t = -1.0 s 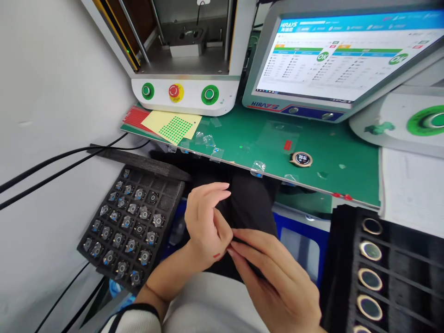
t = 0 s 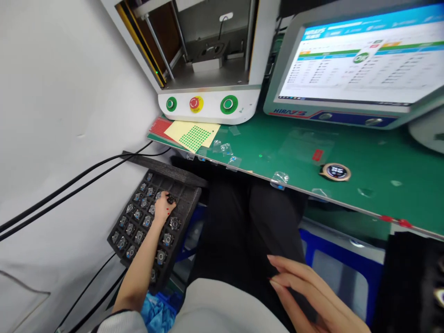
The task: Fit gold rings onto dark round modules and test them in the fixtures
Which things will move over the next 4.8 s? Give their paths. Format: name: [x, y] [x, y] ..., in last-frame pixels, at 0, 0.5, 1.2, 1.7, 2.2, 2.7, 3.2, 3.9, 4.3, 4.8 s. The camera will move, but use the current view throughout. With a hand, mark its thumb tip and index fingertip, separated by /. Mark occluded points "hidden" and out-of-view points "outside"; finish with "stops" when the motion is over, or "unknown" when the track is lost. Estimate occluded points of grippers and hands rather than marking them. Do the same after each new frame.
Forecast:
gold-rimmed round watch module: [170, 199] [264, 253] [296, 304] [295, 286] [290, 289] [290, 287] [307, 282] [283, 256] [290, 278] [322, 300]
small red sticker: hidden [288, 234] [292, 236] [291, 265] [290, 300] [290, 300] [293, 278] [270, 238] hidden hidden
left hand: [173, 198]/[169, 194] [264, 265]/[264, 262] outside/[296, 279] [298, 321]/[298, 267] [295, 321]/[295, 276] [295, 318]/[295, 275] [294, 315]/[305, 261] [275, 246]/[282, 252] [286, 268]/[288, 278] [305, 298]/[327, 300]

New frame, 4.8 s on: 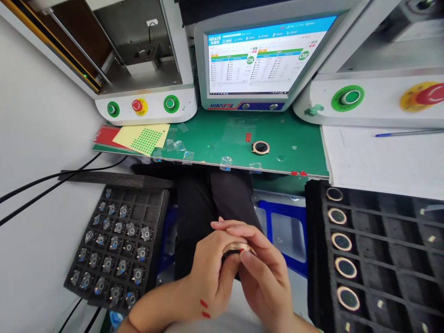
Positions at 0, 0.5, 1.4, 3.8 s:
gold-rimmed round watch module: [236, 250] [247, 257] [244, 258] [268, 180]
small red sticker: hidden hidden [241, 237] [282, 190]
left hand: [239, 255]/[253, 249] [251, 260]/[260, 253] [234, 234]/[252, 266] [281, 178]/[271, 181]
right hand: [243, 246]/[231, 233] [251, 247]/[245, 248] [237, 273]/[269, 241] unknown

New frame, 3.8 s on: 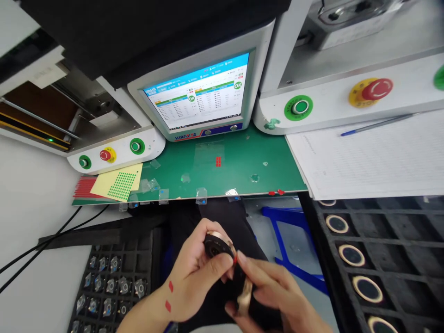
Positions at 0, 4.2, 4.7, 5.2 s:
gold-rimmed round watch module: [219, 248] hidden hidden [99, 114]

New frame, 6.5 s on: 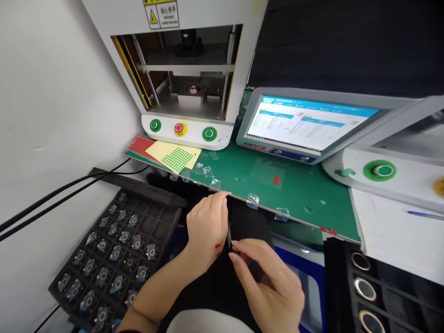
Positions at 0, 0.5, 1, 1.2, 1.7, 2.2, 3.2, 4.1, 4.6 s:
clear protective film with blue tab: [134, 220] [134, 220] [134, 220] [134, 220] [134, 219] [131, 220] [242, 193] [238, 193] [238, 193]
left hand: [223, 200]/[229, 195] [232, 203]/[233, 195] [158, 209]/[161, 209] [126, 212]/[123, 216] [136, 216]/[135, 215] [131, 218]/[131, 218] [239, 194]/[242, 194] [131, 214]/[128, 211] [127, 213]/[125, 212]
right hand: [236, 251]/[231, 250] [231, 255]/[228, 258] [235, 270]/[232, 270] [236, 257]/[239, 265] [239, 255]/[243, 266] [241, 256]/[244, 266] [251, 253]/[250, 259] [243, 253]/[243, 257] [242, 252]/[242, 258]

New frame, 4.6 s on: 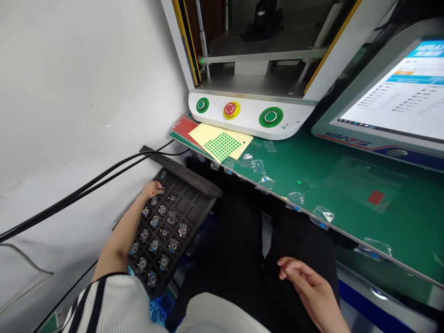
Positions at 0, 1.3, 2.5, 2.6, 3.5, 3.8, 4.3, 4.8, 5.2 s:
gold-rimmed round watch module: [172, 197] [172, 197] [172, 197] [172, 197] [170, 196] [225, 231] [317, 311] outside [323, 332]
clear protective film with blue tab: [162, 191] [346, 275] [431, 268] stops
small red sticker: hidden [404, 280] [431, 302] [394, 302] hidden hidden [382, 331] [346, 299] hidden
left hand: [165, 188]/[163, 186] [351, 270]/[349, 274] [307, 236]/[321, 244] [252, 220]/[256, 222] [177, 198]/[173, 191] [226, 239]/[219, 224] [316, 331]/[333, 312] outside outside/[366, 325]
right hand: [287, 267]/[285, 272] [360, 289]/[391, 278] [417, 298]/[419, 303] [372, 297]/[383, 303] [291, 273]/[304, 273] [267, 278]/[291, 269] [329, 329]/outside outside/[338, 294] outside

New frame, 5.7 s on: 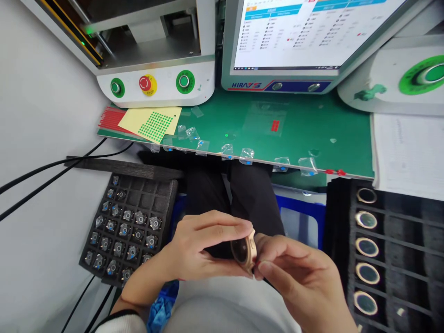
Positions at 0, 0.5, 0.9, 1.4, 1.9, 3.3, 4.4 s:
gold-rimmed round watch module: [245, 251] [249, 245] [252, 251] [225, 227] [226, 237] [255, 252] [276, 265]
small red sticker: hidden hidden [257, 267] [222, 209] hidden hidden hidden
left hand: [256, 277]/[262, 230] [257, 272]/[262, 234] [253, 282]/[266, 236] [213, 208]/[236, 218] [227, 226]/[237, 235] [254, 258]/[275, 252] [275, 268]/[289, 260]
right hand: [253, 263]/[257, 277] [252, 260]/[260, 274] [256, 268]/[256, 239] [287, 225]/[279, 221] [277, 241]/[279, 239] [258, 249]/[248, 232] [270, 244]/[271, 254]

